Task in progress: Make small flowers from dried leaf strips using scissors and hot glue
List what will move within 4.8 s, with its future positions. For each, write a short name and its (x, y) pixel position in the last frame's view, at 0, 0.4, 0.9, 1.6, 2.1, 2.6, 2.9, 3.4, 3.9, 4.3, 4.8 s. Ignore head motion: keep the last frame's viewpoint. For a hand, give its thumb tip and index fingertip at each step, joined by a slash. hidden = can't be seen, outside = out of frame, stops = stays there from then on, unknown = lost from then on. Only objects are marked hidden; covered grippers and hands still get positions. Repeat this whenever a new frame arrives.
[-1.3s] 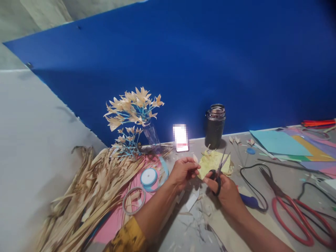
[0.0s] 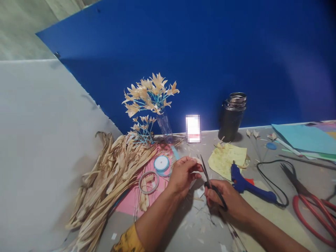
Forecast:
small black-handled scissors: (208, 183) (208, 183) (225, 173) (229, 176) (226, 172) (230, 167) (232, 167) (225, 171) (211, 178) (221, 179) (207, 192)
small dried leaf petal piece: (199, 166) (198, 164) (201, 169) (209, 179) (204, 142) (198, 143) hidden hidden hidden hidden hidden
long pale dried leaf strip: hidden hidden hidden hidden (180, 195) (180, 195) (180, 195) (181, 194) (189, 200) (191, 178) (183, 183)
left hand: (200, 160)/(195, 164) (199, 160)/(194, 165) (204, 169)/(202, 173) (213, 180)/(209, 185) (206, 147)/(205, 148) (202, 149)/(201, 152) (199, 190)/(199, 191) (174, 191)/(175, 192) (182, 194)/(186, 198) (184, 189)/(180, 183) (186, 182)/(185, 185)
right hand: (201, 192)/(210, 201) (201, 191)/(213, 204) (207, 182)/(210, 180) (210, 187)/(214, 183) (212, 179)/(216, 180) (215, 174)/(219, 178) (216, 174)/(220, 179) (210, 179)/(216, 181) (206, 184)/(207, 193) (206, 192)/(210, 189) (200, 208)/(207, 208)

